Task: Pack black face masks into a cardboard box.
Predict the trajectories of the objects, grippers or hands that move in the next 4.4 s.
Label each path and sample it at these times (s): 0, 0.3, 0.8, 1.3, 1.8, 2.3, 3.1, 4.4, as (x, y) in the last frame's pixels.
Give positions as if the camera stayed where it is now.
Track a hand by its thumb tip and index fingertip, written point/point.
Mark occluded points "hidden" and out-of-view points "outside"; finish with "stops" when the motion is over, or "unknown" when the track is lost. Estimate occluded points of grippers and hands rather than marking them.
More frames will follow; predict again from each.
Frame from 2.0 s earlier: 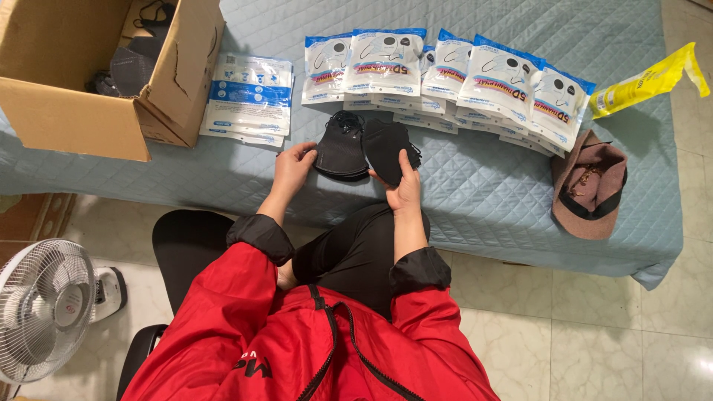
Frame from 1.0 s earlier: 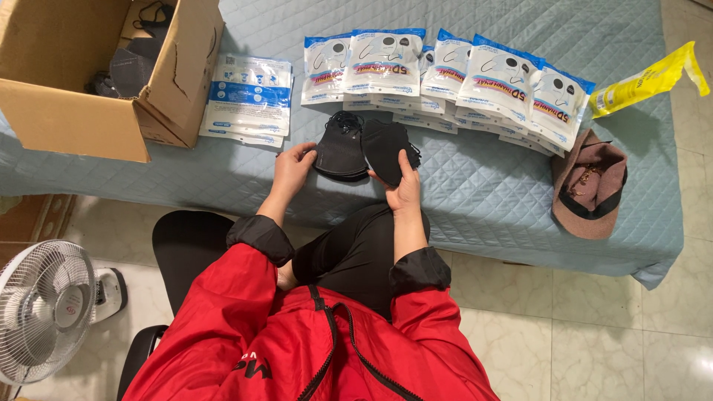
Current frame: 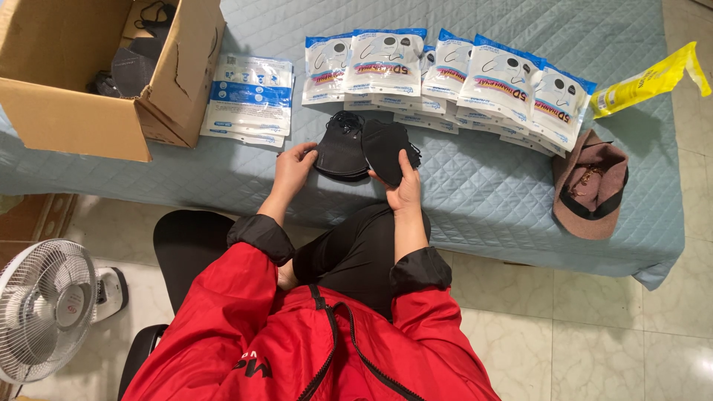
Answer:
bunch of black face masks: (387, 150) (386, 150) (382, 151) (369, 157) (371, 158) (397, 151) (389, 155) (376, 164)
black face mask: hidden hidden hidden (365, 156) (363, 155) (356, 134) (342, 150) (342, 150)
black face mask: hidden hidden hidden hidden hidden hidden (389, 156) (373, 163)
left hand: (316, 154)/(316, 146) (316, 154)/(317, 146) (315, 154)/(310, 145) (351, 156)/(344, 131) (347, 155)/(345, 145) (325, 135)/(327, 128) (317, 152)/(319, 143) (344, 162)/(344, 141)
right hand: (400, 150)/(396, 149) (400, 150)/(395, 149) (399, 148)/(391, 149) (379, 154)/(377, 151) (375, 153)/(375, 146) (408, 144)/(399, 146) (406, 152)/(399, 153) (389, 157)/(376, 163)

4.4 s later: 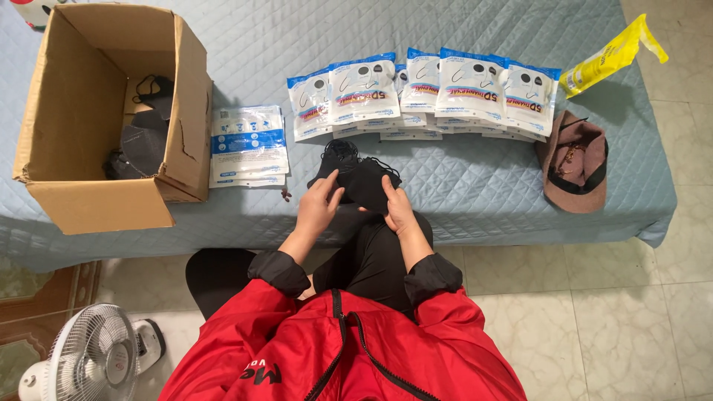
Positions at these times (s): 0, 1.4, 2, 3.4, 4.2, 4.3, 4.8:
bunch of black face masks: (371, 184) (386, 172) (380, 176) (379, 178) (378, 179) (378, 180) (367, 180)
black face mask: (368, 183) (341, 178) (338, 180) (338, 180) (338, 180) (338, 180) hidden
black face mask: hidden (386, 172) (380, 176) (379, 178) (378, 179) (378, 180) (365, 181)
left hand: (341, 189)/(337, 170) (314, 183)/(317, 172) (313, 183)/(317, 174) (313, 184)/(316, 175) (312, 184)/(316, 175) (312, 183)/(315, 174) (339, 183)/(336, 162)
right hand: (381, 176)/(370, 182) (405, 164)/(392, 168) (398, 166)/(386, 171) (395, 168)/(381, 170) (393, 169)/(381, 171) (393, 169)/(380, 171) (383, 172)/(376, 172)

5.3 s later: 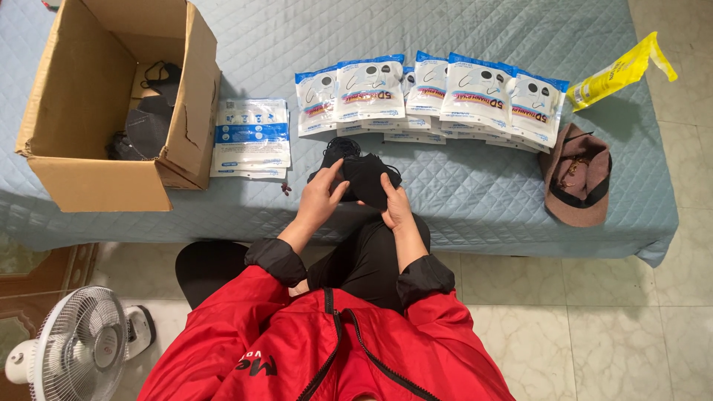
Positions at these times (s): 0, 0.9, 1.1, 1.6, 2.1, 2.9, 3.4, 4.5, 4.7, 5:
bunch of black face masks: (367, 180) (368, 181) (367, 181) (370, 183) (384, 179) (390, 169) (387, 168) (386, 170) stops
black face mask: (364, 180) (364, 179) (363, 180) (362, 180) (357, 171) (339, 175) stops
left hand: (346, 182)/(341, 159) (344, 181)/(343, 170) (343, 181)/(343, 168) (345, 185)/(345, 179) (329, 171)/(330, 165) (313, 180)/(316, 169) stops
right hand: (380, 172)/(374, 172) (374, 174)/(370, 171) (375, 174)/(370, 172) (373, 174)/(369, 172) (386, 168)/(381, 168) (407, 166)/(396, 170) (404, 167)/(394, 170) (402, 168)/(394, 170) (400, 168)/(393, 170) (393, 169)/(387, 170)

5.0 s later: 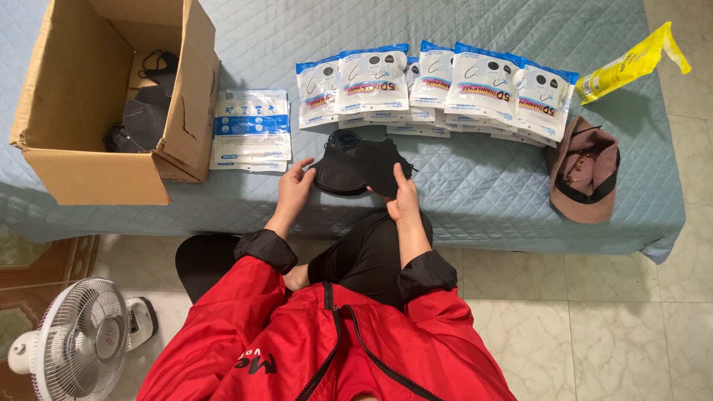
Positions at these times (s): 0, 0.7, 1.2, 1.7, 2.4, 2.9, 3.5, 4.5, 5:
bunch of black face masks: (383, 167) (368, 170) (366, 173) (368, 175) (394, 161) (390, 162) (385, 163) (382, 165) (379, 165)
black face mask: (383, 167) (367, 170) (364, 172) (362, 173) (339, 135) (339, 166) stops
black face mask: hidden hidden hidden hidden (394, 161) (390, 162) (385, 163) (382, 165) (379, 165)
left hand: (313, 171)/(313, 160) (343, 172)/(340, 151) (343, 174)/(341, 152) (345, 175)/(345, 167) (314, 148)/(313, 141) (309, 169)/(314, 158) (309, 171)/(315, 157) (309, 172)/(316, 160) (306, 167)/(306, 154)
right hand: (395, 163)/(389, 163) (378, 167)/(375, 164) (373, 167)/(370, 162) (375, 167)/(372, 163) (410, 158)/(402, 163) (407, 159)/(399, 163) (406, 158)/(394, 161) (405, 158)/(390, 160) (399, 158)/(384, 162)

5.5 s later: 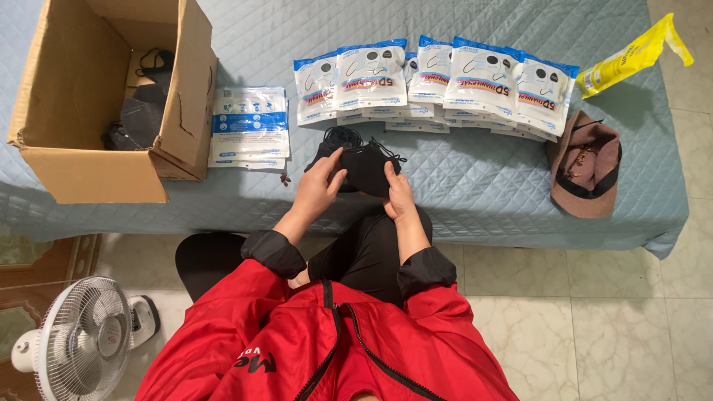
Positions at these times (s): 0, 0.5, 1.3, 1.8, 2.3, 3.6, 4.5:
bunch of black face masks: (367, 169) (372, 172) (393, 159) (388, 161) (387, 163) (365, 170) (365, 168)
black face mask: (365, 169) (362, 167) (338, 164) (339, 165) (339, 165) hidden hidden
black face mask: hidden hidden (393, 159) (388, 161) (387, 163) (364, 170) (362, 167)
left hand: (343, 171)/(342, 148) (338, 172)/(339, 168) (310, 168)/(311, 157) (309, 171)/(312, 159) (311, 172)/(313, 159) (341, 170)/(336, 146) (343, 172)/(342, 155)
right hand: (384, 161)/(372, 166) (389, 158)/(378, 160) (415, 156)/(400, 159) (409, 157)/(394, 160) (414, 156)/(392, 157) (385, 162)/(373, 168) (381, 162)/(371, 167)

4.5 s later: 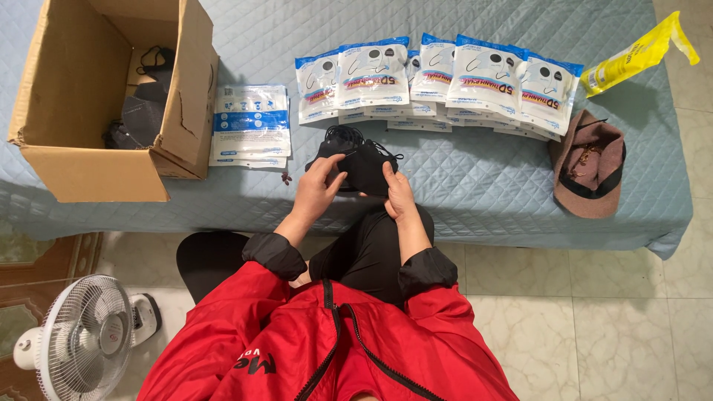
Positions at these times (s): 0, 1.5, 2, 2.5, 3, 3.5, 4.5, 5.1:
bunch of black face masks: (367, 168) (388, 160) (382, 163) (381, 163) (366, 166) (369, 167) (381, 170) (387, 153)
black face mask: (363, 167) (339, 161) (337, 163) (337, 163) hidden hidden hidden hidden
black face mask: hidden (388, 160) (382, 163) (381, 163) (365, 166) (364, 166) (349, 158) (338, 163)
left hand: (344, 172)/(343, 155) (312, 169)/(314, 156) (313, 170)/(316, 158) (311, 170)/(311, 156) (334, 168)/(331, 145) (344, 173)/(340, 153) (322, 157)/(324, 154) (312, 170)/(313, 160)
right hand: (383, 162)/(372, 167) (409, 154)/(399, 159) (408, 155)/(390, 157) (403, 157)/(388, 158) (389, 160)/(377, 163) (384, 161)/(376, 162) (381, 165)/(379, 163) (399, 160)/(399, 159)

